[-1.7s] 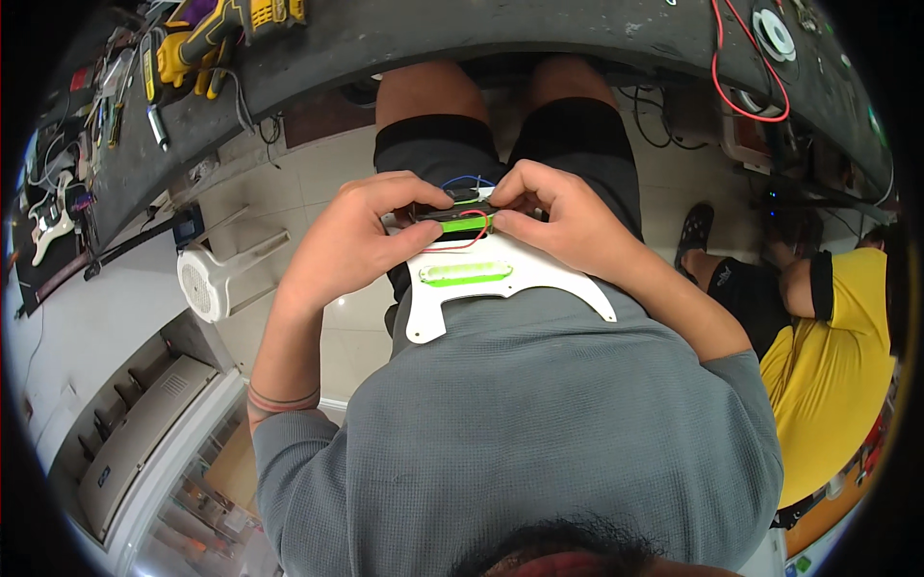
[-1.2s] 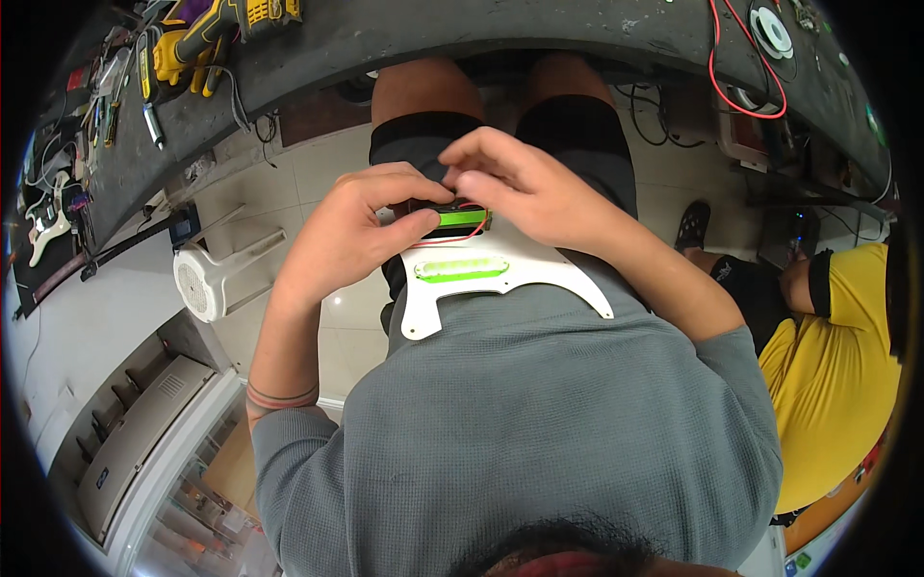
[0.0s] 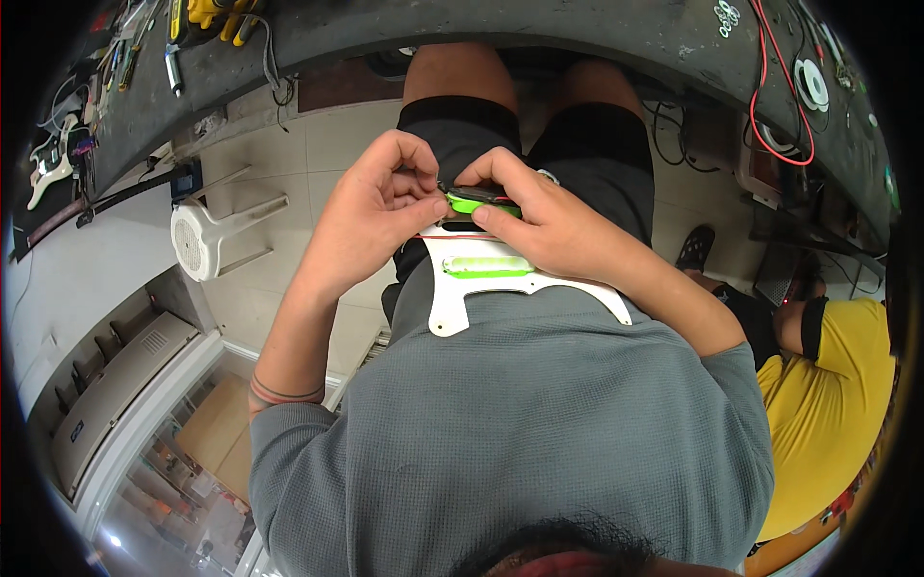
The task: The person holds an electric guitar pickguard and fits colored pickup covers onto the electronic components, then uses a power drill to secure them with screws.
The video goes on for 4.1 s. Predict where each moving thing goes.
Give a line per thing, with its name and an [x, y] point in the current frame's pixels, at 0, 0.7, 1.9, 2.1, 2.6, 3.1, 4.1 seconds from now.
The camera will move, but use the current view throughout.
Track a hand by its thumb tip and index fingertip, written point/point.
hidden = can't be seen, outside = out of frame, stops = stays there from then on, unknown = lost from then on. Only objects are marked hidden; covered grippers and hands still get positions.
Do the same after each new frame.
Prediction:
white guitar pickguard: [498, 252] [484, 245] [488, 241] [492, 239] [491, 247] [496, 234] [503, 220]
green guitar pickup: [481, 202] [467, 208] [469, 203] [473, 201] [471, 210] [476, 195] [492, 181]
left hand: [447, 203]/[431, 170] [380, 224]/[378, 212] [440, 226]/[438, 222] [441, 225]/[444, 217] [437, 235]/[452, 223] [444, 220]/[444, 213] [442, 202]/[450, 199]
right hand: [483, 211]/[473, 190] [479, 215]/[471, 194] [480, 195]/[470, 188] [486, 194]/[474, 186] [481, 204]/[471, 194] [489, 189]/[474, 181] [513, 167]/[480, 164]

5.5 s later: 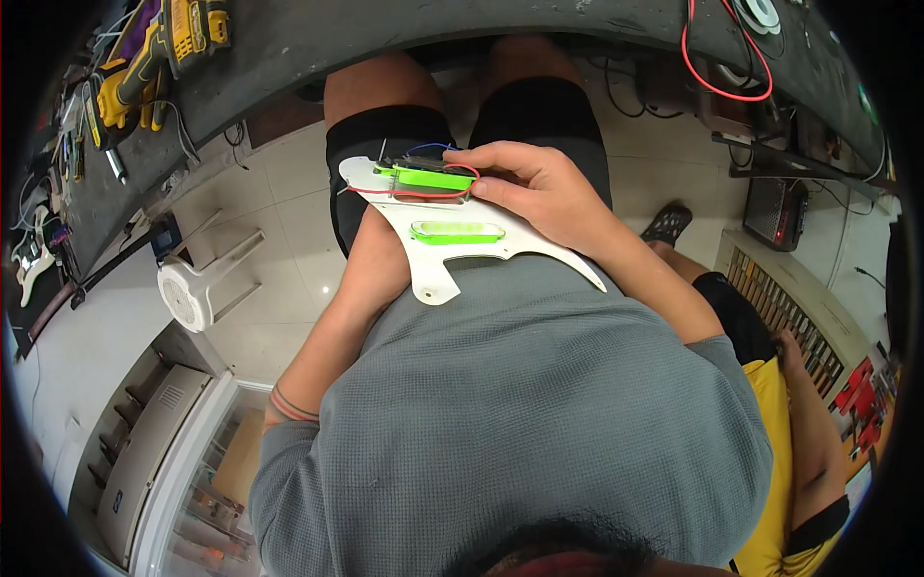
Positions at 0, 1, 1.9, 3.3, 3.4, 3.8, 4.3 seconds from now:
white guitar pickguard: [459, 216] [448, 201] [406, 225] [545, 205] [614, 226] [617, 228] [610, 225]
green guitar pickup: [432, 177] [426, 164] [402, 184] [504, 179] [569, 195] [598, 216] [597, 174]
yellow and black cordless drill: [176, 38] [176, 38] [176, 38] [176, 38] [176, 38] [176, 38] [194, 14]
left hand: [449, 214]/[444, 185] [457, 218]/[452, 187] [409, 233]/[425, 202] [523, 255]/[521, 250] [570, 267]/[576, 260] [592, 268]/[595, 251] [141, 79]/[141, 4]
right hand: [477, 186]/[449, 160] [480, 173]/[453, 151] [459, 187]/[424, 167] [545, 148]/[506, 137] [599, 136]/[551, 131] [619, 144]/[585, 159] [611, 141]/[580, 153]

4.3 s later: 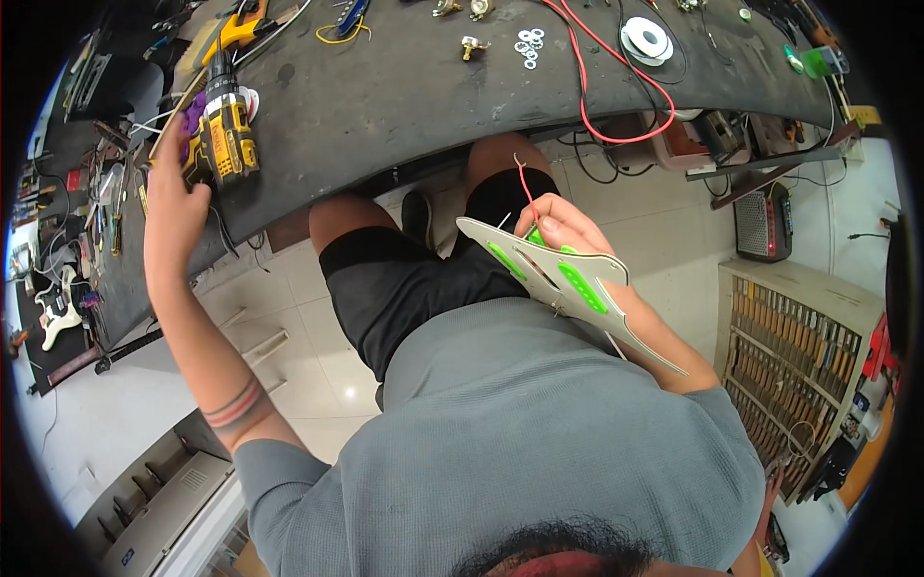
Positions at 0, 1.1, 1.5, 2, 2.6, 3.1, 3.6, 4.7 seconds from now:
white guitar pickguard: [559, 280] [578, 262] [575, 265] [570, 268] [567, 273] [567, 274] [560, 283] [564, 282]
green guitar pickup: [540, 242] [562, 249] [560, 254] [555, 224] [552, 228] [555, 230] [557, 250] [559, 251]
yellow and black cordless drill: [227, 133] [385, 354] [386, 349] [385, 351] [379, 357] [373, 354] [377, 362] hidden
left hand: [190, 181]/[185, 116] [412, 367]/[387, 292] [405, 350]/[388, 289] [412, 369]/[387, 291] [408, 361]/[387, 297] [403, 357]/[381, 295] [406, 359]/[383, 310] unknown
right hand: [543, 214]/[525, 229] [566, 196]/[543, 209] [558, 195]/[542, 209] [560, 200]/[539, 217] [553, 205]/[532, 223] [568, 210]/[540, 223] [569, 233]/[550, 232] [571, 236]/[562, 242]

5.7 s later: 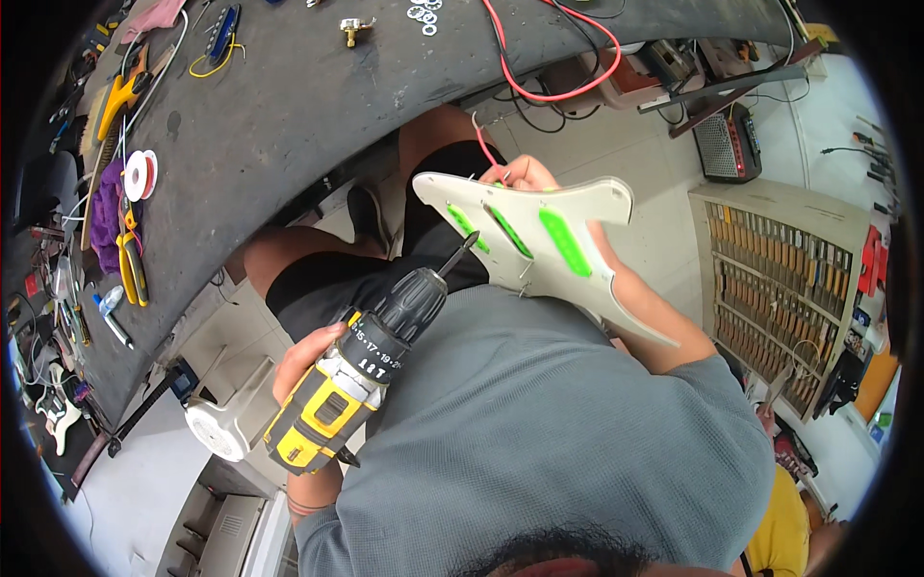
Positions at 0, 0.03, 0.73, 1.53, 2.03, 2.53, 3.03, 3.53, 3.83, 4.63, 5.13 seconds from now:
white guitar pickguard: [534, 239] [537, 236] [543, 217] [543, 219] [541, 222] [541, 225] [535, 223] [538, 220] [537, 221] [529, 226] [528, 229]
green guitar pickup: [507, 231] [511, 229] [517, 210] [517, 210] [514, 211] [513, 214] [509, 214] [512, 212] [509, 213] [503, 217] [502, 219]
yellow and black cordless drill: [342, 389] [344, 391] [397, 408] stops
left hand: [378, 387]/[331, 330] [377, 389]/[332, 333] [408, 388]/[400, 349] [406, 389]/[398, 348] [410, 390]/[401, 348] [410, 391]/[402, 349] [409, 387]/[400, 348] stops
right hand: [515, 188]/[496, 192] [518, 181]/[500, 187] [537, 175]/[510, 170] [543, 169]/[513, 168] [535, 175]/[516, 174] [536, 179]/[515, 178] [553, 214]/[526, 186] [553, 248]/[526, 209] [546, 246]/[525, 210] [550, 237]/[520, 217] [545, 242]/[521, 221]

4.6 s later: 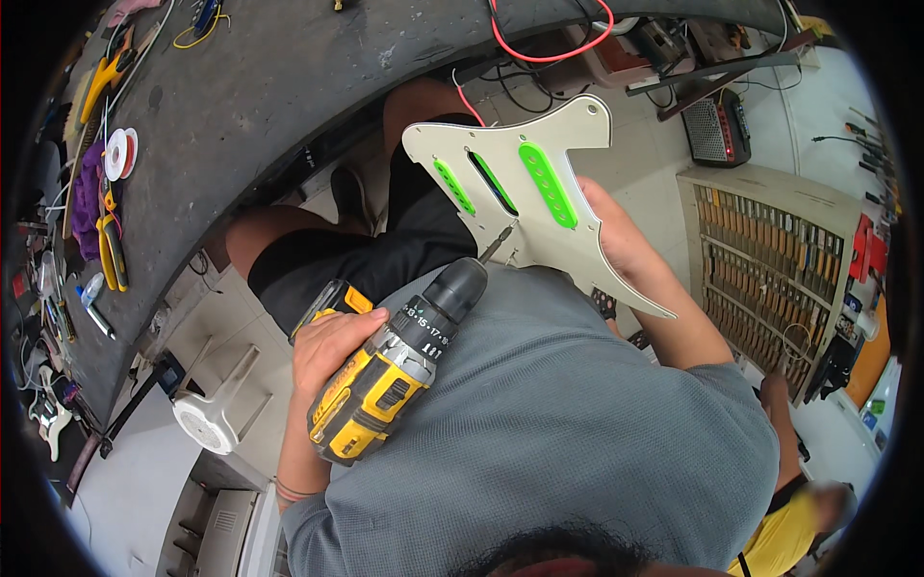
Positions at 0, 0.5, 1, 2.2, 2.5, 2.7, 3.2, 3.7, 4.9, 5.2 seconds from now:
white guitar pickguard: [520, 192] [519, 195] [516, 195] [513, 196] [513, 194] [513, 194] [514, 192] [486, 277] [523, 232] [522, 230]
green guitar pickup: [492, 183] [491, 185] [488, 187] [485, 189] [485, 187] [486, 188] [486, 187] [452, 246] [494, 228] [492, 225]
yellow and black cordless drill: [378, 379] [383, 379] [390, 379] [388, 377] [393, 376] [394, 376] [389, 383] [240, 280] [305, 397] [347, 399]
left hand: [393, 356]/[382, 315] [396, 356]/[388, 313] [401, 356]/[390, 312] [399, 352]/[388, 310] [402, 351]/[392, 309] [403, 353]/[392, 310] [396, 358]/[387, 319] [282, 325]/[298, 208] [338, 374]/[260, 326] [369, 382]/[321, 342]
right hand: [541, 202]/[510, 184] [537, 208]/[510, 188] [538, 212]/[508, 185] [534, 212]/[501, 186] [532, 210]/[503, 184] [529, 208]/[500, 184] [530, 208]/[501, 183] [496, 260]/[477, 251] [478, 184]/[461, 191] [480, 177]/[462, 187]

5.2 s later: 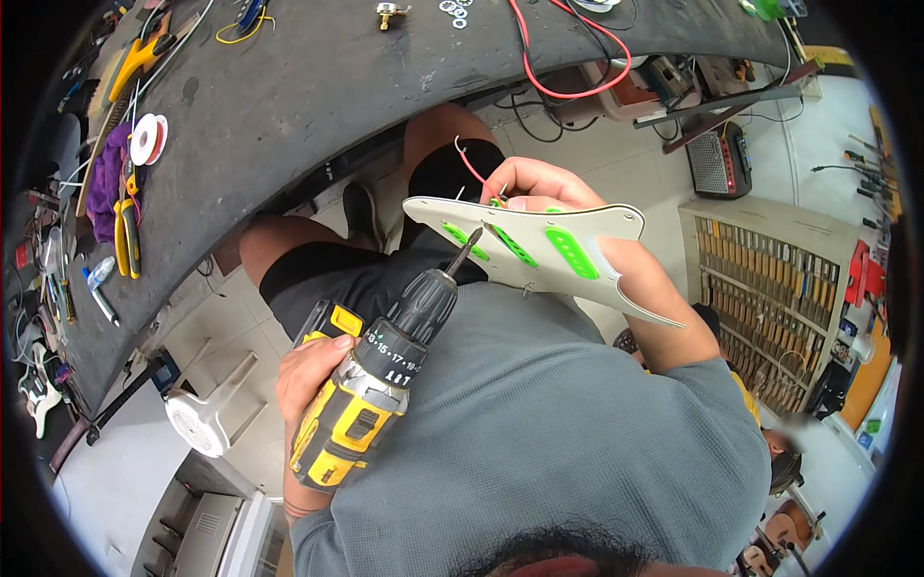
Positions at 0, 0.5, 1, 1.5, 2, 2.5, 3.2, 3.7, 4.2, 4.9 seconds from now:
white guitar pickguard: [540, 251] [541, 256] [534, 265] [531, 266] [534, 266] [529, 261] [527, 251] [529, 240] [544, 202] [531, 192]
green guitar pickup: [513, 245] [513, 250] [507, 257] [504, 259] [505, 259] [502, 255] [499, 247] [501, 235] [514, 201] [502, 191]
yellow and black cordless drill: [361, 404] [360, 402] [369, 414] [370, 416] [370, 415] [365, 413] [359, 402] [358, 379] [364, 345] [406, 380]
left hand: [382, 389]/[341, 346] [382, 386]/[343, 346] [374, 379]/[349, 353] [377, 381]/[349, 358] [384, 392]/[349, 365] [380, 391]/[345, 363] [378, 385]/[340, 347] [382, 374]/[341, 323] [381, 340]/[355, 281] [408, 363]/[406, 319]
right hand: [506, 200]/[487, 208] [503, 207]/[487, 214] [497, 217]/[479, 224] [492, 222]/[476, 226] [493, 225]/[477, 228] [512, 242]/[478, 231] [508, 231]/[479, 220] [508, 210]/[481, 200] [557, 209]/[527, 187] [544, 207]/[521, 178]

